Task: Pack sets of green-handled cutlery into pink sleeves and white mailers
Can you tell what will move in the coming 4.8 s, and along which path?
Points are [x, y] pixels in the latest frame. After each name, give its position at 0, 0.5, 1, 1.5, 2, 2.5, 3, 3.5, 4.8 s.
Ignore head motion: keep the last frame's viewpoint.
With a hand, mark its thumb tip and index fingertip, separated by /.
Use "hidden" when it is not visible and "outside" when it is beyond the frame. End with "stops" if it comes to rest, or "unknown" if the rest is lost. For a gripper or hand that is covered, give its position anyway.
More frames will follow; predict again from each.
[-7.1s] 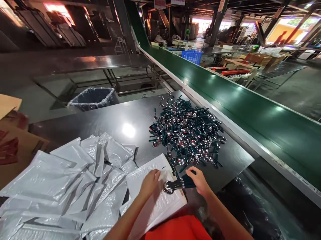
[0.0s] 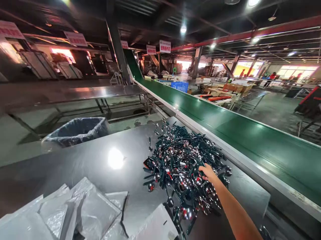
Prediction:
bunch of green-handled spoons: [201, 169] [206, 206] [207, 207] [198, 227] [209, 217] outside outside outside outside
right hand: [198, 169]/[199, 168] [204, 200]/[207, 202] [206, 205]/[209, 201] outside/[195, 224] [208, 222]/[208, 213] outside outside outside outside/[187, 215]

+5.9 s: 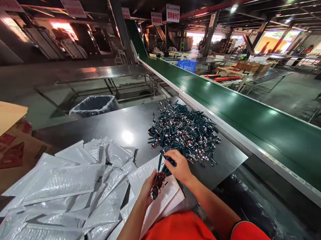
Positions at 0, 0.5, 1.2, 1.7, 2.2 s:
left hand: [157, 169]/[164, 173] [159, 175]/[164, 180] [156, 174]/[160, 175] [153, 177]/[158, 178] [152, 178]/[157, 180]
right hand: [166, 159]/[163, 156] [172, 150]/[166, 152] [168, 164]/[168, 164] [168, 171]/[168, 162] [174, 167]/[169, 163]

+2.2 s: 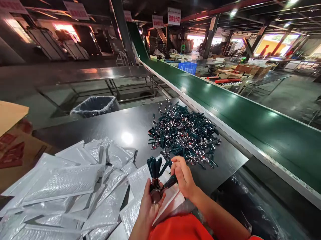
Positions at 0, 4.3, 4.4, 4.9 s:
bunch of green-handled spoons: [157, 180] [178, 170] [176, 168] [173, 153]
white bubble mailer: [142, 180] [143, 173] [142, 171] [136, 164]
left hand: [153, 179]/[157, 181] [158, 165]/[159, 165] [154, 160]/[155, 162] [141, 149]/[142, 152]
right hand: [175, 168]/[170, 164] [185, 164]/[184, 169] [182, 163]/[182, 166] [180, 144]/[180, 148]

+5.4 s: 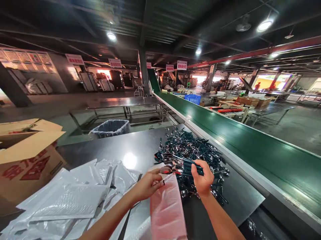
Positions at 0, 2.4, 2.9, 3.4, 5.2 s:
white bubble mailer: [167, 208] [170, 210] [168, 218] [172, 225] [140, 169]
right hand: [194, 165]/[194, 163] [193, 206]/[188, 208] unknown

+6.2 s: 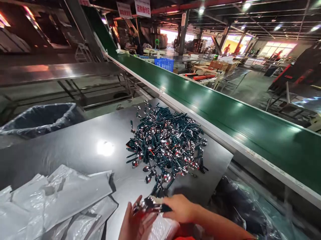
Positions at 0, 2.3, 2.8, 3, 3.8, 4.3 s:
bunch of green-handled spoons: [150, 207] hidden hidden [147, 220] outside outside
few green-handled spoons: hidden [201, 161] [197, 164] [165, 190] [156, 197] [155, 208]
right hand: [163, 215]/[163, 205] [200, 161]/[203, 161] [198, 165]/[197, 170] [163, 211]/[168, 205] [162, 210]/[162, 207] [167, 216]/[169, 218]

